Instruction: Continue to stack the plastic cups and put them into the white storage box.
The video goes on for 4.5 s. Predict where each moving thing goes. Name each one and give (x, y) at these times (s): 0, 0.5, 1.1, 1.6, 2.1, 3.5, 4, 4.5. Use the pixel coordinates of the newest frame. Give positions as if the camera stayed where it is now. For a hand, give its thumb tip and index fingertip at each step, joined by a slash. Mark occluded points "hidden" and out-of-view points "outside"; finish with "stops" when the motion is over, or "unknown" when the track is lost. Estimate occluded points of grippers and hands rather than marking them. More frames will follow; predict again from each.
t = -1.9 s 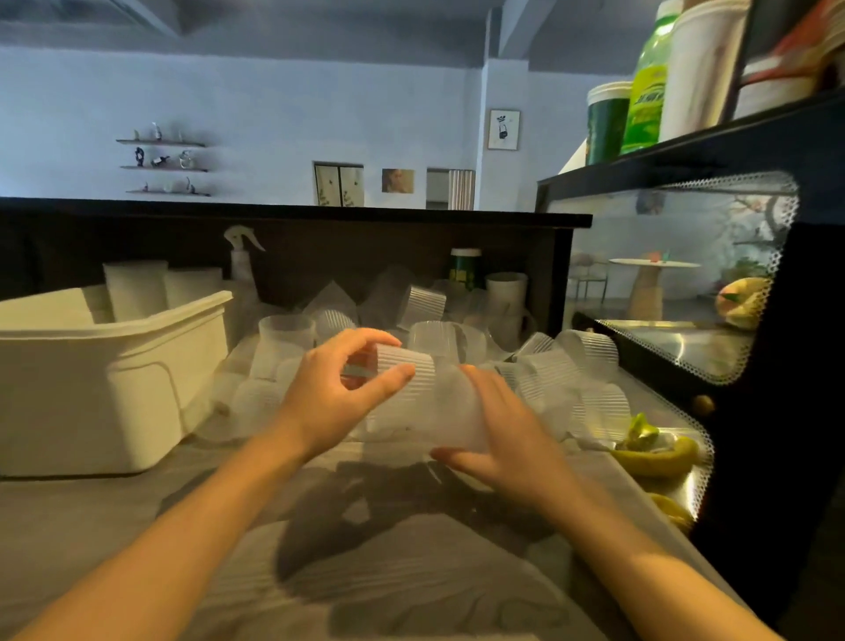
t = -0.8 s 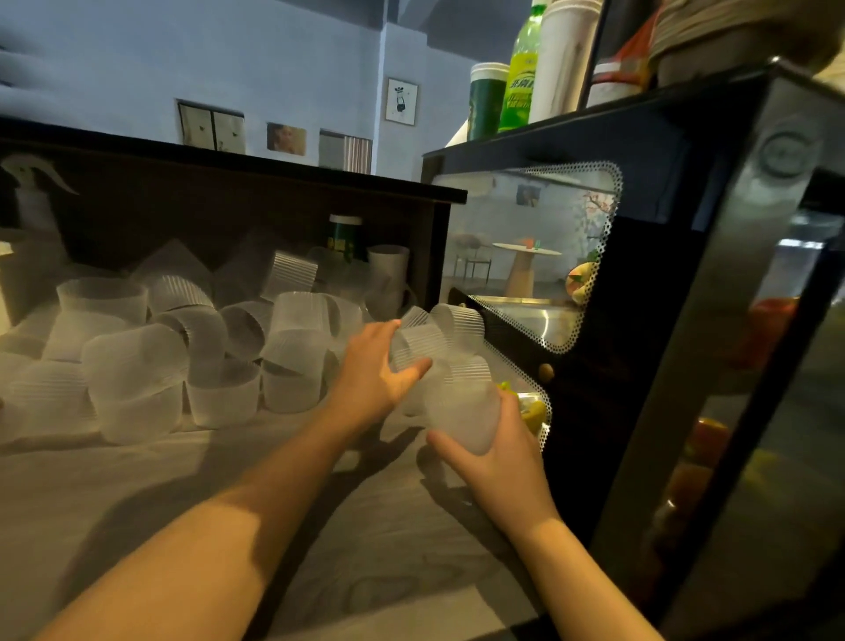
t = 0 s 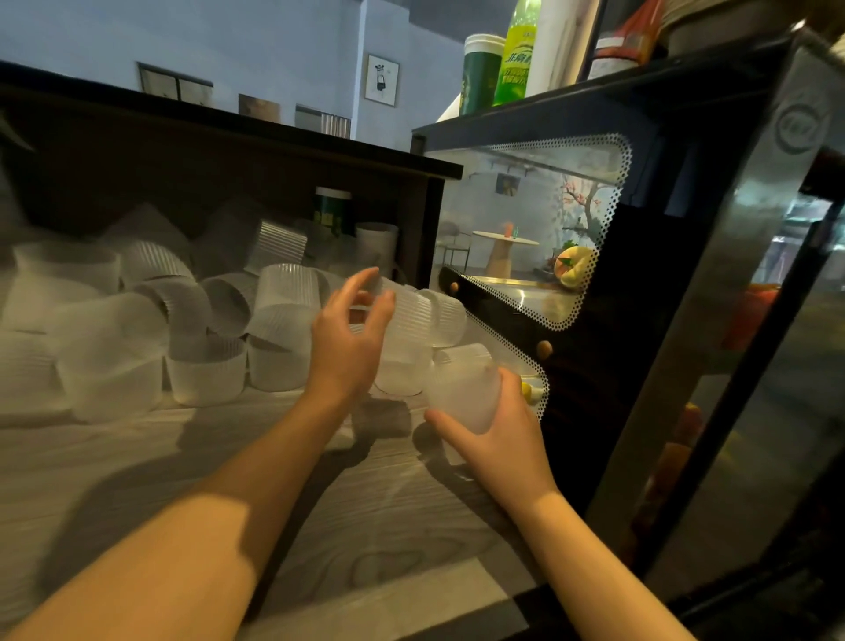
stack of translucent plastic cups: (463, 394) (475, 394) (521, 412) (533, 442) (512, 434) (485, 392) (479, 387) (487, 390)
translucent ribbed plastic cup: (462, 355) (462, 355) (462, 355) (479, 388) (456, 357) hidden hidden hidden
translucent ribbed plastic cup: (400, 371) (400, 371) (400, 371) (400, 371) (400, 371) (400, 371) (400, 371) (387, 345)
left hand: (387, 289)/(378, 270) (487, 351)/(497, 346) (465, 370)/(454, 334) (477, 389)/(456, 338) (429, 332)/(423, 318) (395, 354)/(377, 318) (428, 362)/(392, 322) (407, 359)/(376, 317)
right hand: (426, 412)/(475, 364) (435, 422)/(484, 361) (480, 418)/(545, 381) (490, 445)/(553, 413) (470, 446)/(531, 407) (447, 399)/(508, 371) (442, 398)/(502, 369) (450, 396)/(509, 374)

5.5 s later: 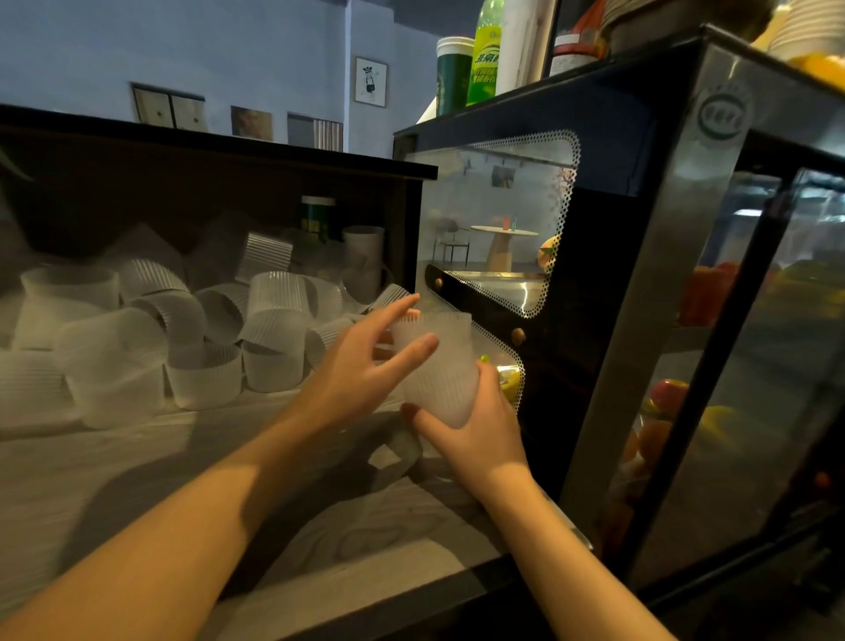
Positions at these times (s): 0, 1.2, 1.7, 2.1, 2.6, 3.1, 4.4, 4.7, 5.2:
stack of translucent plastic cups: (442, 390) (475, 377) (458, 380) (445, 389) (450, 380) (441, 345) (415, 363) (396, 370) (383, 376)
translucent ribbed plastic cup: hidden (435, 347) (402, 306) (430, 338) hidden hidden hidden hidden hidden
translucent ribbed plastic cup: (276, 311) (276, 311) (276, 311) (276, 311) (276, 311) (276, 311) (279, 312) (285, 301) (351, 325)
left hand: (432, 339)/(421, 290) (436, 363)/(416, 327) (399, 301)/(364, 280) (446, 342)/(418, 303) (440, 371)/(424, 317) (357, 357)/(328, 314) (286, 293)/(233, 269) (292, 283)/(254, 258) (351, 296)/(350, 281)
right hand: (405, 407)/(463, 353) (436, 386)/(494, 370) (420, 400)/(486, 361) (405, 415)/(469, 352) (415, 409)/(477, 354) (407, 373)/(464, 333) (387, 396)/(435, 346) (374, 410)/(412, 348) (364, 416)/(401, 347)

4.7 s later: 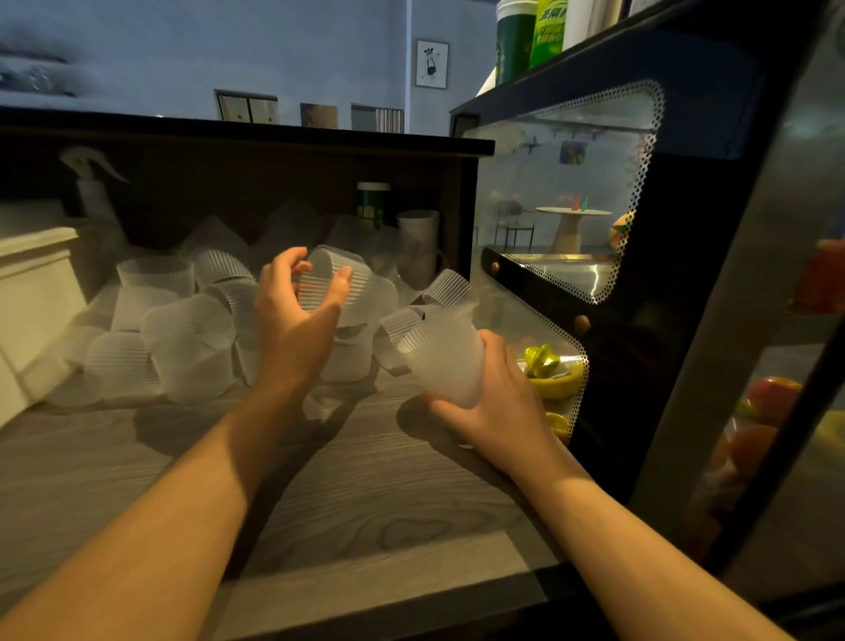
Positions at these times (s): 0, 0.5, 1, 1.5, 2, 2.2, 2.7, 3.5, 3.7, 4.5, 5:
stack of translucent plastic cups: (445, 358) (431, 363) (445, 363) (446, 352) (445, 353) (444, 354) (440, 361) (455, 347) (455, 348) (460, 351) (462, 341)
translucent ribbed plastic cup: (335, 287) (398, 311) hidden hidden hidden hidden hidden hidden hidden hidden hidden
translucent ribbed plastic cup: (339, 256) (339, 256) (339, 256) (339, 256) (324, 286) (354, 291) (409, 320) hidden hidden hidden hidden
translucent ribbed plastic cup: hidden hidden (332, 315) (332, 315) (332, 315) (332, 315) (332, 315) (332, 315) (342, 317) (435, 309) hidden
left hand: (341, 268)/(306, 245) (397, 281)/(398, 266) (447, 320)/(449, 295) (367, 317)/(299, 274) (342, 274)/(294, 240) (352, 267)/(328, 234) (410, 294)/(410, 261) (372, 322)/(318, 271) (362, 317)/(323, 273) (449, 305)/(425, 277) (416, 305)/(398, 268)
right hand: (421, 398)/(462, 336) (411, 404)/(451, 334) (417, 401)/(459, 333) (421, 391)/(470, 333) (420, 392)/(471, 332) (418, 394)/(469, 331) (414, 392)/(462, 329) (428, 383)/(480, 333) (427, 383)/(481, 332) stops

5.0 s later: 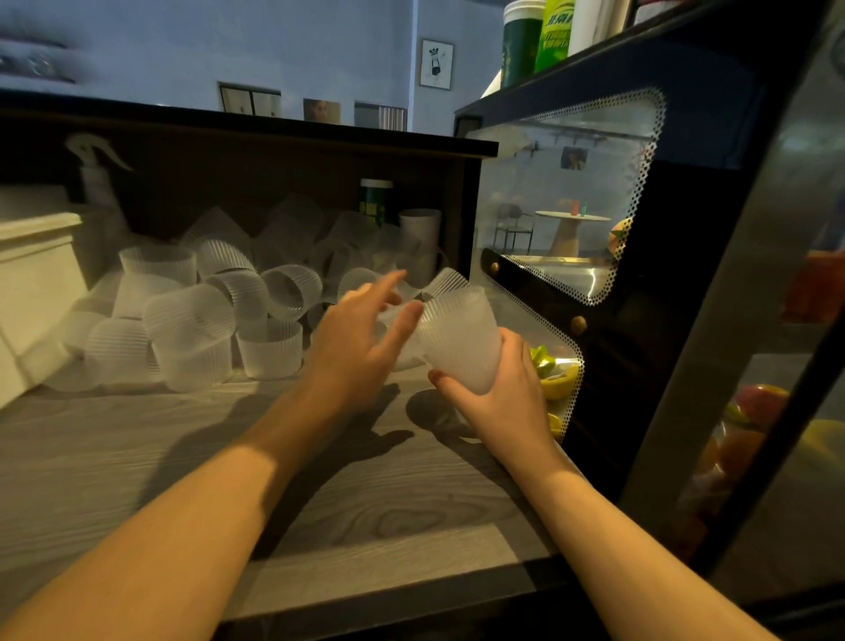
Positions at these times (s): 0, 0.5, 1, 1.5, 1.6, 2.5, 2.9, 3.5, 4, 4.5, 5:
stack of translucent plastic cups: (461, 340) (452, 343) (438, 350) (433, 359) (428, 361) (484, 334) (482, 334) (466, 338) (475, 340) (484, 332) (473, 334)
translucent ribbed plastic cup: (349, 355) (352, 353) (329, 300) (360, 318) (364, 328) hidden hidden hidden hidden hidden hidden
translucent ribbed plastic cup: (400, 338) (400, 338) (400, 338) (400, 338) (400, 338) (400, 338) (402, 330) (395, 273) (453, 298) hidden hidden
left hand: (417, 302)/(400, 266) (369, 352)/(340, 302) (344, 291)/(323, 258) (391, 319)/(377, 273) (396, 329)/(382, 277) (429, 349)/(402, 299) (416, 346)/(382, 311) (391, 267)/(378, 269) (461, 305)/(435, 278) (411, 334)/(367, 284) (354, 273)/(344, 278)
right hand: (430, 374)/(485, 328) (425, 380)/(479, 331) (417, 394)/(464, 320) (416, 403)/(457, 328) (415, 406)/(453, 330) (454, 365)/(515, 328) (455, 366)/(514, 329) (444, 377)/(499, 328) (447, 373)/(506, 327) (454, 366)/(515, 334) (448, 374)/(507, 330)

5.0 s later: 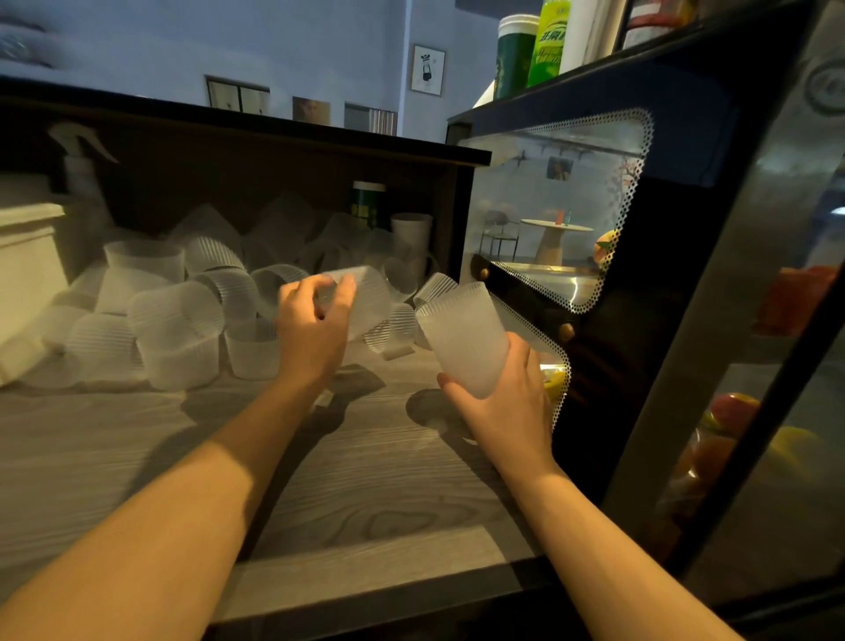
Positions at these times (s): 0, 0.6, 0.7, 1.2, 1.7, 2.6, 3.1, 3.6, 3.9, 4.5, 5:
stack of translucent plastic cups: (465, 338) (438, 354) (452, 348) (480, 331) (477, 330) (436, 348) (443, 343) (490, 330) (495, 328) (479, 326) (477, 325)
translucent ribbed plastic cup: (357, 300) (410, 326) hidden hidden hidden hidden hidden hidden hidden hidden hidden
translucent ribbed plastic cup: (392, 330) (392, 330) (392, 330) (392, 330) (396, 319) (402, 271) hidden hidden hidden hidden hidden
translucent ribbed plastic cup: (436, 289) (436, 289) (436, 289) (436, 289) (436, 289) (436, 289) (436, 289) (436, 289) (443, 290) (422, 240) hidden
left hand: (349, 275)/(337, 280) (421, 294)/(432, 274) (435, 300)/(447, 275) (396, 319)/(370, 285) (403, 336)/(383, 298) (385, 267)/(394, 246) (412, 281)/(440, 273) (432, 274)/(425, 254) (460, 295)/(437, 265) (425, 224)/(407, 216) (448, 274)/(460, 259)
right hand: (440, 377)/(498, 335) (420, 393)/(469, 334) (428, 388)/(479, 334) (451, 362)/(513, 330) (448, 359)/(510, 329) (423, 391)/(471, 327) (425, 392)/(475, 329) (454, 354)/(514, 332) (458, 346)/(521, 331) (445, 352)/(506, 326) (442, 366)/(501, 327)

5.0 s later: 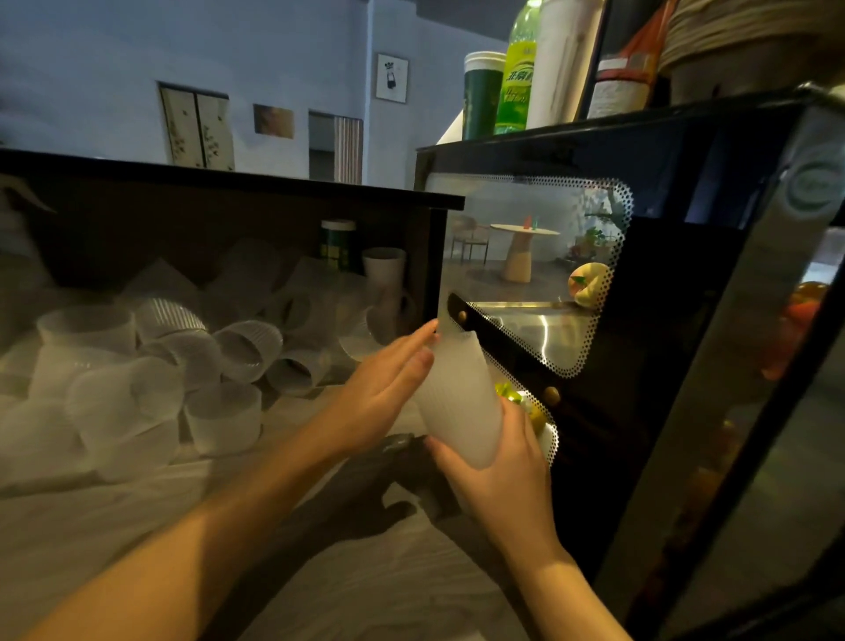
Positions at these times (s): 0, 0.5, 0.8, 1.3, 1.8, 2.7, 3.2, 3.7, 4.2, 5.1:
stack of translucent plastic cups: (459, 397) (466, 389) (463, 390) (463, 389) (420, 406) (475, 390) (480, 391) (475, 392) (459, 394) (434, 400)
translucent ribbed plastic cup: hidden (368, 332) (369, 332) (362, 315) (338, 331) hidden hidden hidden hidden hidden
translucent ribbed plastic cup: (410, 375) (410, 375) (410, 375) (410, 375) (410, 375) (410, 375) (417, 373) (395, 364) (378, 299) (408, 323)
left hand: (428, 353)/(438, 321) (368, 349)/(347, 302) (371, 347)/(353, 315) (367, 318)/(344, 291) (324, 292)/(337, 287) (377, 351)/(379, 348) (432, 370)/(395, 339) (408, 358)/(375, 338) (367, 284)/(361, 272) (417, 317)/(407, 272)
right hand: (424, 444)/(484, 393) (434, 424)/(492, 390) (431, 425)/(489, 388) (430, 424)/(490, 391) (395, 464)/(446, 394) (443, 428)/(497, 396) (446, 417)/(499, 394) (442, 420)/(495, 396) (430, 433)/(483, 398) (404, 456)/(459, 402)

